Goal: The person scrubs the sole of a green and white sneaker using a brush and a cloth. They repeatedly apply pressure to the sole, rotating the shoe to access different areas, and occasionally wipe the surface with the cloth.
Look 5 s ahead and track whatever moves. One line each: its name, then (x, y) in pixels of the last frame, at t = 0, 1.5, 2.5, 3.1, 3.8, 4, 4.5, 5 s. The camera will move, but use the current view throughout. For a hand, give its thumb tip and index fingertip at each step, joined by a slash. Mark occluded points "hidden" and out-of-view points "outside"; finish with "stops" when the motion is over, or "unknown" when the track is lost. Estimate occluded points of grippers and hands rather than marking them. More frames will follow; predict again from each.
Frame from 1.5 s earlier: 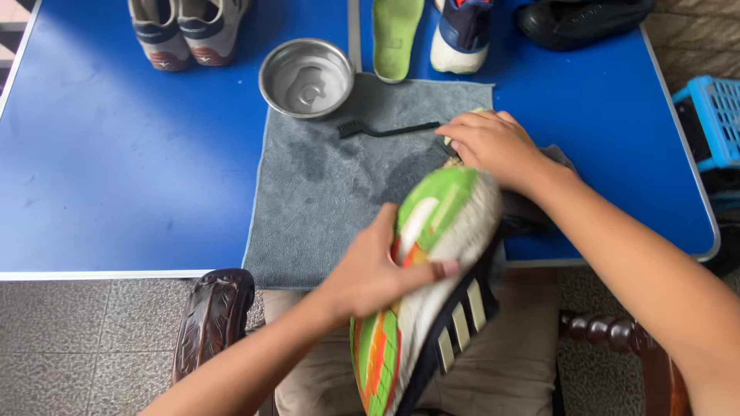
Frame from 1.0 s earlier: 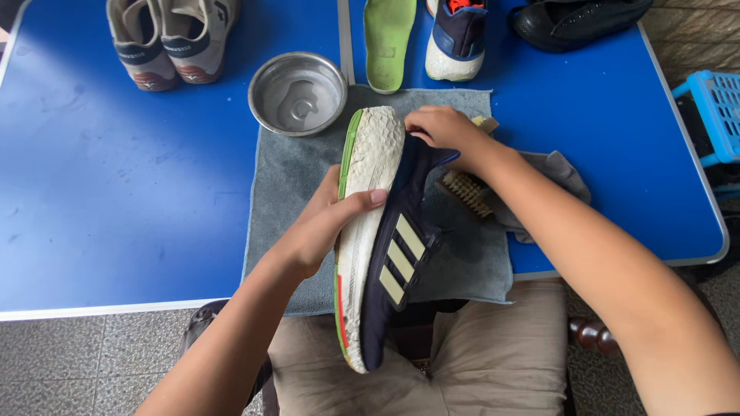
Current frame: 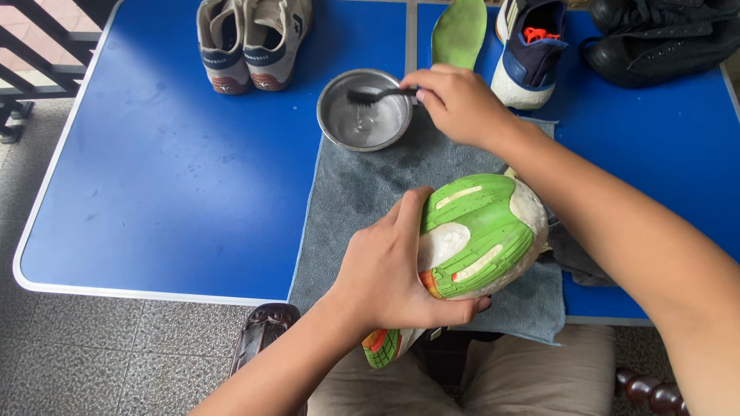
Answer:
navy sneaker with green and white sole: (457, 257) (491, 279) (505, 282) (503, 288) (502, 290) (505, 293) (502, 277) (477, 284)
thin black brush: (407, 91) (663, 243) (667, 246) (674, 258) (697, 258) (686, 265) (690, 240) (631, 250)
left hand: (481, 303)/(433, 199) (492, 334)/(515, 237) (535, 352)/(522, 238) (538, 346)/(518, 239) (539, 359)/(519, 241) (544, 360)/(525, 246) (543, 336)/(520, 229) (521, 340)/(494, 237)
right hand: (423, 91)/(400, 87) (598, 241)/(615, 259) (613, 237)/(618, 273) (607, 237)/(641, 279) (637, 240)/(646, 285) (630, 244)/(634, 291) (621, 222)/(652, 262) (571, 236)/(610, 270)

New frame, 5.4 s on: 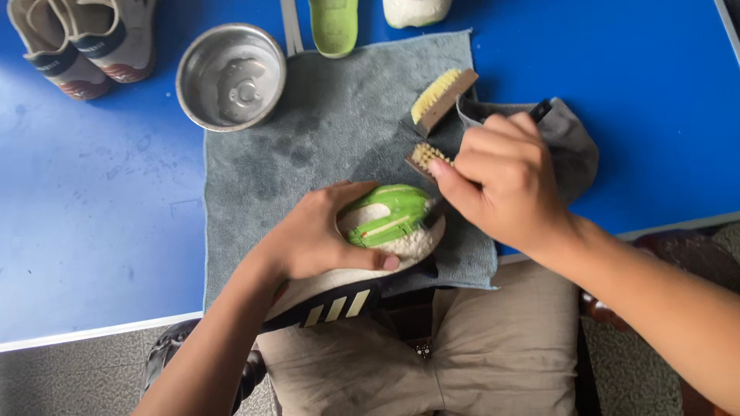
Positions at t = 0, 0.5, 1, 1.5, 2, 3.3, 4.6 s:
thin black brush: (483, 166) (501, 159) (491, 178) (496, 173) (490, 177) (472, 193) (486, 177)
right hand: (434, 159)/(475, 190) (447, 143)/(487, 179) (439, 152)/(464, 202) (438, 153)/(477, 186) (434, 163)/(463, 190) (411, 181)/(445, 210) (427, 170)/(464, 196)

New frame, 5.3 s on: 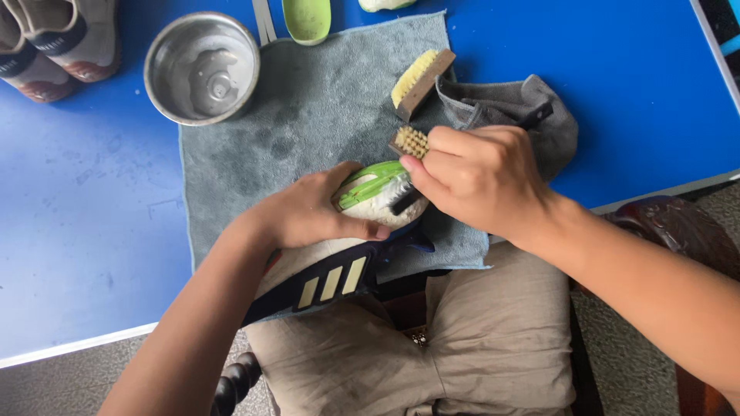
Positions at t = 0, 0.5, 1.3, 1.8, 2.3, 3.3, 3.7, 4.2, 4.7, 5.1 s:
thin black brush: (469, 159) (470, 154) (463, 164) (453, 180) (457, 176) (471, 163) (471, 158) (467, 149) (473, 149) (484, 140)
right hand: (405, 153)/(451, 183) (405, 151)/(447, 177) (402, 158)/(432, 185) (389, 168)/(420, 194) (396, 165)/(424, 192) (411, 157)/(451, 186) (410, 152)/(445, 182) (410, 139)/(455, 173) (409, 139)/(456, 176) (424, 134)/(475, 163)

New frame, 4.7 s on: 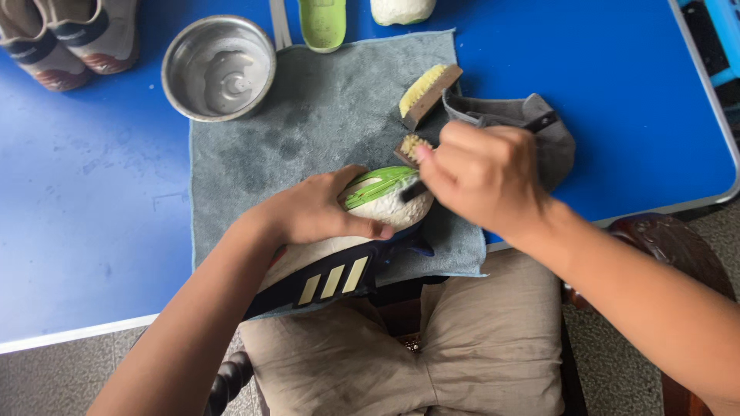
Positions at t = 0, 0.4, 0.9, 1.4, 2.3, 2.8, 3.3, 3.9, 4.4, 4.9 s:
thin black brush: (478, 157) (487, 150) (494, 144) (483, 160) (474, 170) (478, 202) (463, 197) (478, 189) (475, 196) (494, 192)
left hand: (394, 240)/(374, 183) (394, 240)/(374, 183) (393, 241)/(373, 182) (397, 242)/(373, 182) (399, 243)/(379, 177) (401, 224)/(384, 172) (387, 252)/(380, 159) (372, 247)/(377, 167) (374, 243)/(377, 168) (377, 242)/(378, 168)
right hand: (417, 146)/(460, 182) (431, 142)/(479, 171) (434, 141)/(479, 172) (422, 153)/(454, 182) (402, 161)/(434, 189) (407, 209)/(397, 210) (401, 206)/(398, 219) (407, 205)/(403, 208) (412, 210)/(404, 201) (441, 184)/(439, 181)

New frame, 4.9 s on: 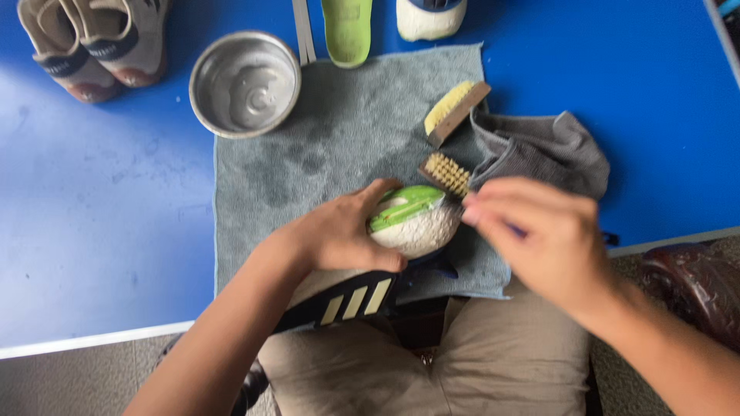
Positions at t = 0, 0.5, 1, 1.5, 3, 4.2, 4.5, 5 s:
thin black brush: (526, 225) (531, 226) (535, 221) (523, 239) (530, 242) (511, 237) (497, 251) (510, 251)
right hand: (469, 213)/(467, 210) (473, 215)/(472, 210) (480, 210)/(479, 203) (467, 224)/(466, 216) (459, 234)/(462, 236) (442, 236)/(446, 243) (437, 250)/(434, 268) (441, 240)/(443, 258)

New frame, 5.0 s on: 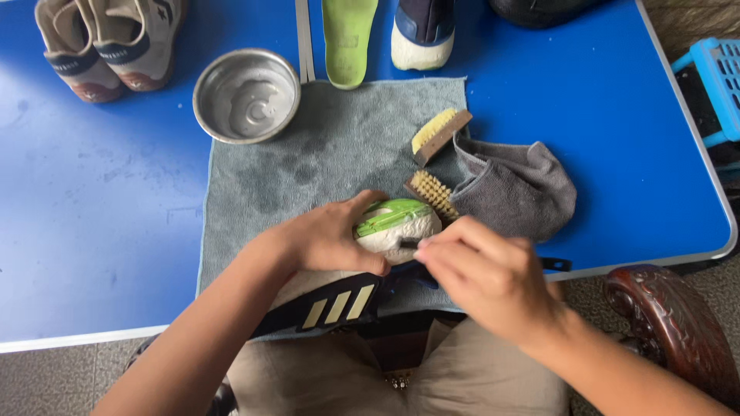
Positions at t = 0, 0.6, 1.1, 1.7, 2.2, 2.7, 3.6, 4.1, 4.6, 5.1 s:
thin black brush: (486, 254) (492, 235) (489, 238) (490, 245) (492, 242) (505, 245) (486, 257) (494, 254) (495, 250) (488, 259)
right hand: (423, 243)/(425, 259) (427, 221)/(435, 220) (423, 233)/(432, 230) (438, 229)/(444, 229) (435, 230)/(444, 225) (445, 233)/(448, 230) (435, 241)/(443, 240) (440, 239)/(446, 243) (439, 239)/(444, 236) (430, 245)/(441, 261)

